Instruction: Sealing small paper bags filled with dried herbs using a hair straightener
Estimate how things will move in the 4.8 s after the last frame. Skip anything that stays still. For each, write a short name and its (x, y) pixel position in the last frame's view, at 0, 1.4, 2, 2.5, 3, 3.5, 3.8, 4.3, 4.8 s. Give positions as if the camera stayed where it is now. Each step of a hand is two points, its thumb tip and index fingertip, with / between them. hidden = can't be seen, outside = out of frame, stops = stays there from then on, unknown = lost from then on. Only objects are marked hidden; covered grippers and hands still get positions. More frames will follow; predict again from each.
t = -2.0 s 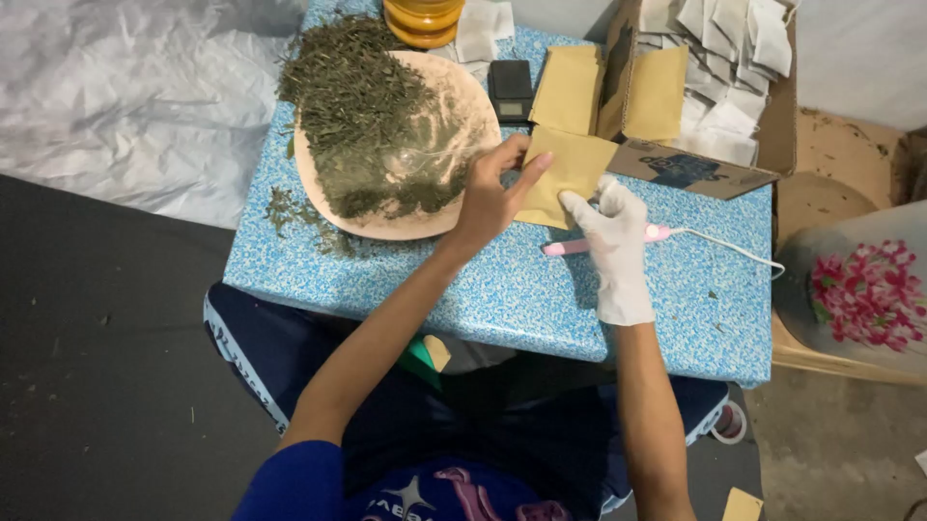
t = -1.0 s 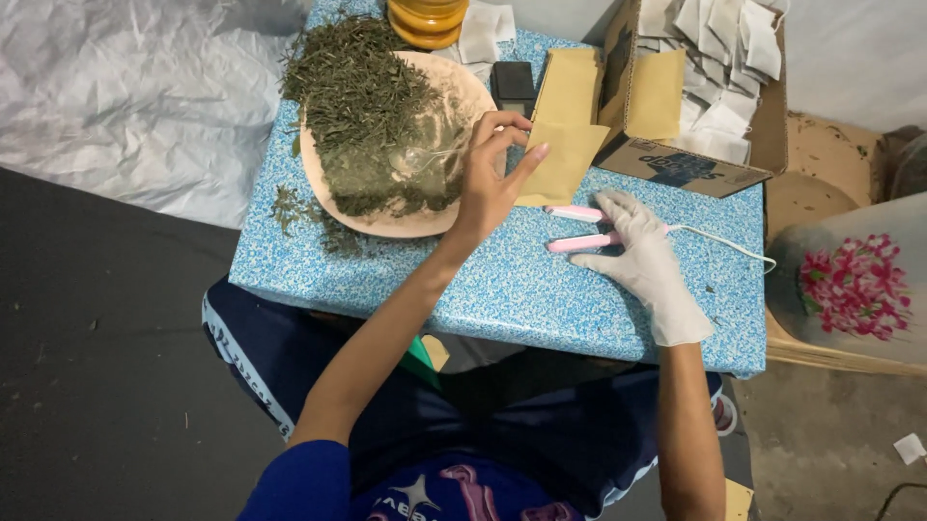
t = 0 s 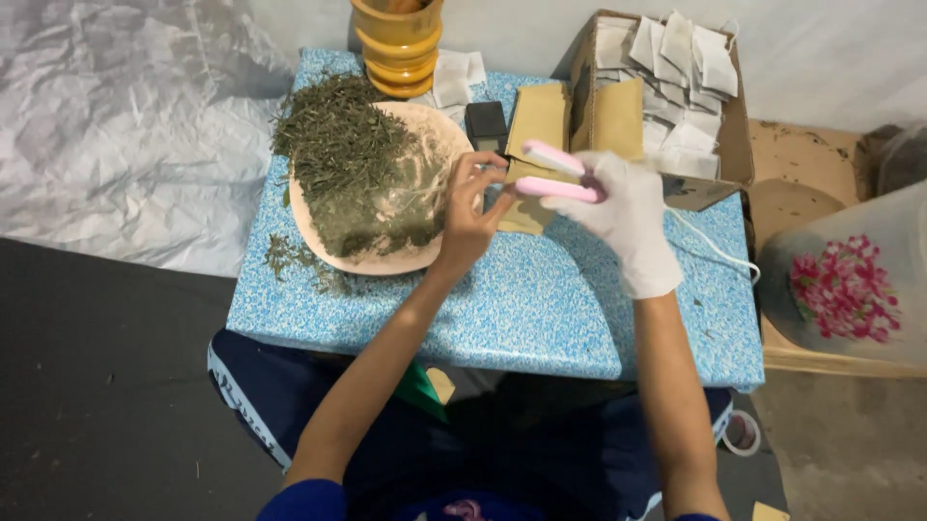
small brown paper bag: (527, 207) (534, 225) (542, 205) (532, 206) hidden hidden hidden (545, 217) (539, 213)
pink hair straightener: (568, 177) (560, 204) (562, 189) (560, 200) (557, 195) (555, 195) (554, 197) (563, 192) (568, 192)
left hand: (517, 189)/(513, 193) (544, 219)/(534, 202) (553, 201)/(537, 189) (555, 212)/(533, 197) (556, 208)/(536, 191) (556, 213)/(531, 196) (556, 210)/(531, 196) (554, 204)/(540, 200) (559, 203)/(540, 203)
right hand: (541, 206)/(571, 164) (533, 223)/(561, 203) (596, 158)/(598, 176) (593, 180)/(593, 193) (584, 178)/(593, 191) (581, 174)/(584, 186) (575, 177)/(584, 190) (593, 175)/(588, 186) (609, 171)/(595, 189)

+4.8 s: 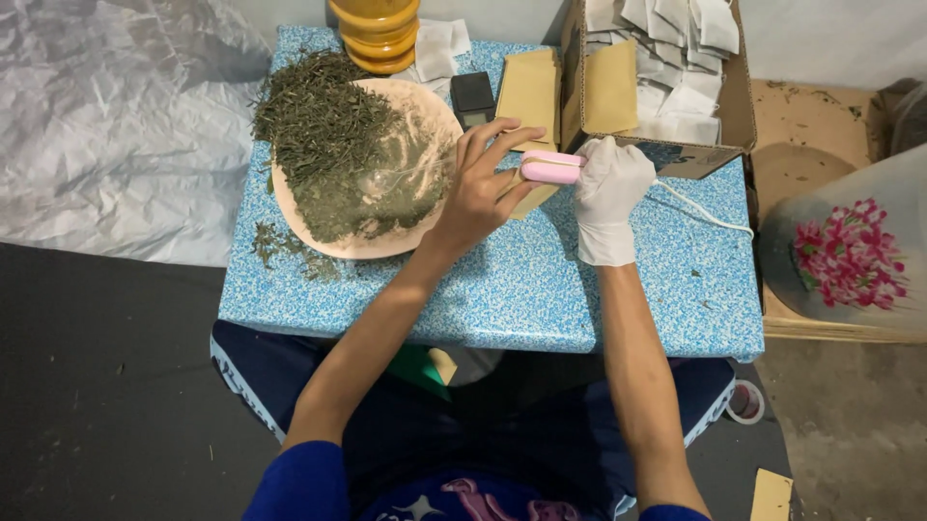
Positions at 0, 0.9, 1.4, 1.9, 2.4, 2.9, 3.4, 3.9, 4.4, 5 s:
small brown paper bag: (527, 191) (530, 193) (530, 188) (525, 181) (522, 177) (521, 176) (521, 173) (507, 168) (515, 157) (524, 167)
pink hair straightener: (558, 168) (566, 162) (572, 160) (579, 157) (585, 155) (589, 155) (596, 153) (603, 156) (595, 150) (562, 154)
left hand: (547, 180)/(528, 181) (539, 170)/(539, 169) (537, 167)/(535, 166) (531, 161)/(528, 167) (522, 157)/(521, 167) (521, 156)/(520, 167) (520, 156)/(517, 162) (500, 148)/(504, 162) (503, 147)/(507, 129) (509, 157)/(515, 160)
right hand: (601, 143)/(587, 163) (615, 137)/(591, 159) (624, 137)/(597, 160) (629, 136)/(607, 157) (625, 138)/(613, 153) (632, 139)/(618, 154) (652, 140)/(626, 149) (586, 154)/(629, 156) (553, 175)/(631, 101) (521, 182)/(570, 143)

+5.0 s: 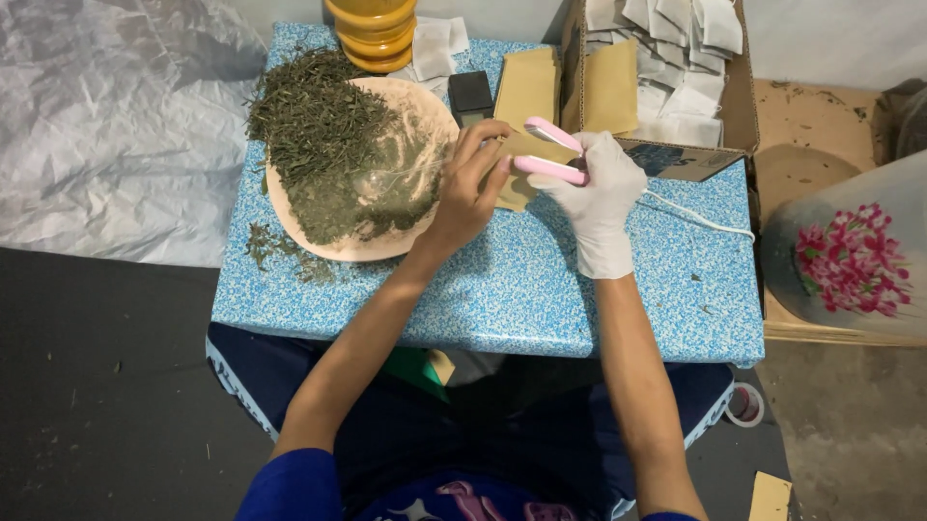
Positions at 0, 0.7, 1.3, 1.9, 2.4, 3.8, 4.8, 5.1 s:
small brown paper bag: (521, 168) (516, 179) (515, 181) (510, 186) (507, 180) (505, 171) (501, 163) (497, 162)
pink hair straightener: (561, 155) (553, 159) (551, 160) (543, 166) (544, 163) (551, 158) stops
left hand: (506, 158)/(512, 160) (510, 158)/(524, 149) (510, 166)/(522, 154) (518, 165)/(520, 142) (512, 165)/(517, 137) (506, 151)/(497, 156) (494, 140)/(481, 151) (488, 138)/(476, 152)
right hand: (519, 183)/(568, 144) (522, 179)/(566, 159) (522, 178)/(562, 160) (513, 179)/(555, 165) (518, 172)/(558, 163) (522, 169)/(565, 160) stops

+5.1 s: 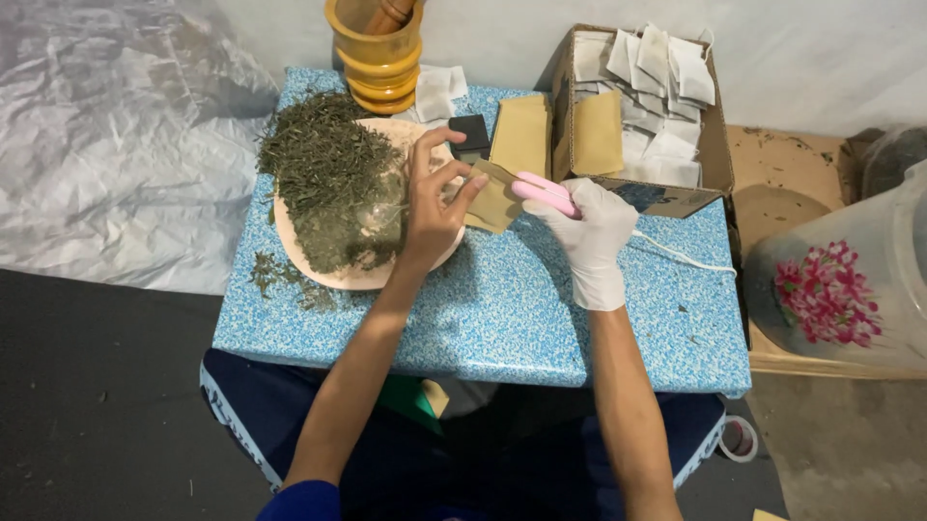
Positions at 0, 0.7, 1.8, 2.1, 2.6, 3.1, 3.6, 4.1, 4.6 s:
small brown paper bag: (494, 198) (493, 195) (461, 166) (460, 170) (463, 173) (469, 174) (473, 176) (474, 180) (497, 201)
pink hair straightener: (549, 195) (554, 195) (567, 185) (531, 201) (522, 214) (528, 218) (524, 216) (538, 189) (539, 193)
left hand: (485, 176)/(474, 189) (482, 174)/(467, 187) (444, 151)/(435, 163) (443, 152)/(436, 163) (448, 157)/(442, 167) (452, 156)/(445, 166) (458, 156)/(451, 172) (461, 167)/(457, 177) (495, 188)/(487, 194)
right hand: (523, 209)/(562, 199) (525, 207)/(566, 198) (542, 193)/(575, 195) (510, 208)/(539, 199) (503, 226)/(539, 217) (506, 232)/(544, 220) (503, 230)/(543, 218) (518, 203)/(544, 194) (510, 211)/(542, 185)

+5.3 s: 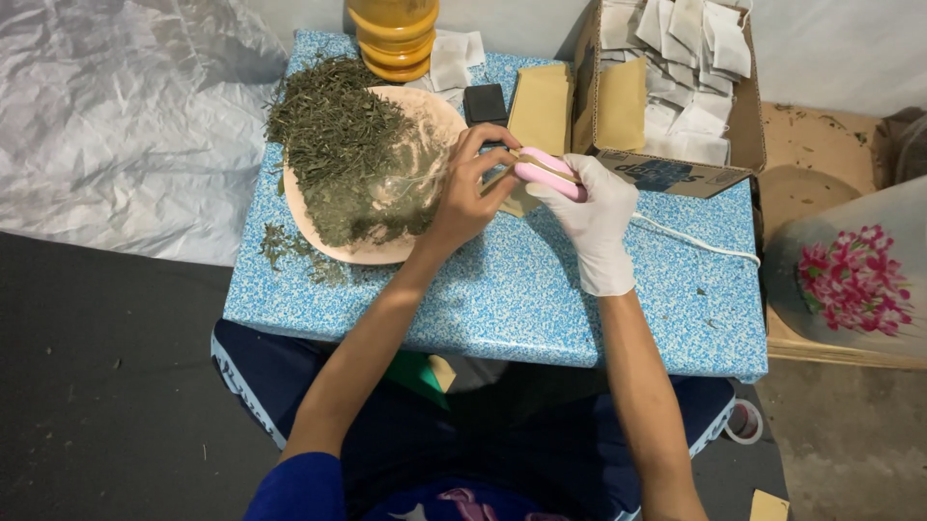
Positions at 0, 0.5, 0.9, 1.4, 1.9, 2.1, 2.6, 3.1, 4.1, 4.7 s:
small brown paper bag: (521, 191) (518, 204) (515, 208) (517, 202) (518, 203) (521, 202) (517, 199) (516, 196) (512, 184) (504, 175)
left hand: (525, 170)/(518, 173) (533, 189)/(535, 159) (533, 185)/(527, 171) (530, 192)/(536, 175) (528, 183)/(532, 178) (529, 185)/(532, 180) (528, 180)/(531, 177) (530, 179)/(526, 177) (522, 173)/(518, 178) (513, 164)/(503, 170)
right hand: (524, 186)/(559, 163) (518, 187)/(546, 174) (518, 192)/(547, 178) (527, 188)/(556, 175) (526, 188)/(555, 176) (526, 187)/(554, 174) (523, 186)/(553, 171) (526, 186)/(554, 170) (529, 184)/(559, 171) (534, 189)/(564, 174)

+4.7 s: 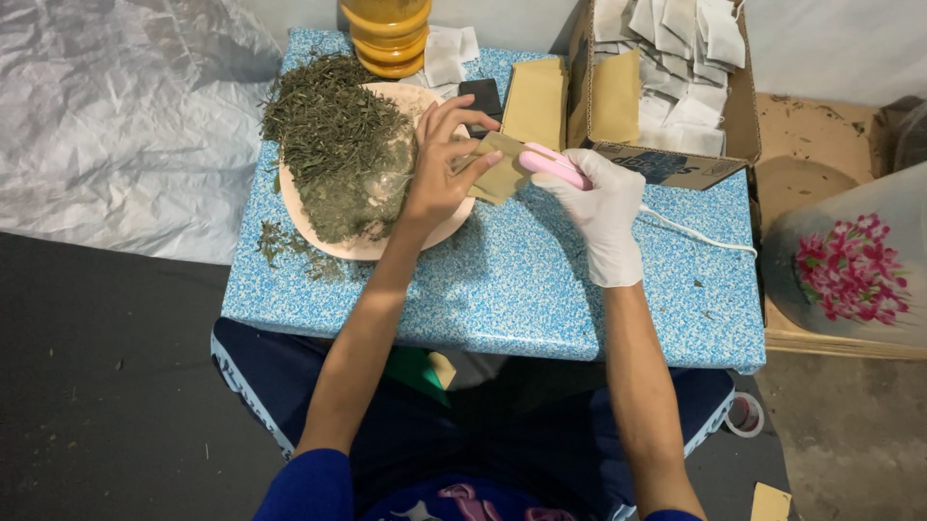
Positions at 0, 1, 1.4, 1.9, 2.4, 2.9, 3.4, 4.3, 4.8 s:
small brown paper bag: (497, 169) (486, 142) (483, 137) (480, 136) (481, 137) (481, 138) (485, 141) stops
pink hair straightener: (558, 166) (543, 182) (561, 184) (598, 162) (625, 151) (643, 135) (678, 145) (680, 153) (594, 153)
left hand: (505, 158)/(496, 164) (481, 130)/(480, 127) (474, 124)/(471, 135) (475, 124)/(474, 121) (472, 124)/(470, 122) (475, 124)/(473, 123) (477, 125)/(477, 126) (478, 127)/(476, 127) (483, 131)/(483, 128)
right hand: (527, 183)/(558, 167) (543, 216)/(559, 169) (556, 212)/(590, 146) (581, 183)/(597, 167) (610, 161)/(651, 136) (637, 171)/(672, 142) (692, 170)/(668, 144) (695, 171)/(664, 181) (589, 187)/(613, 153)

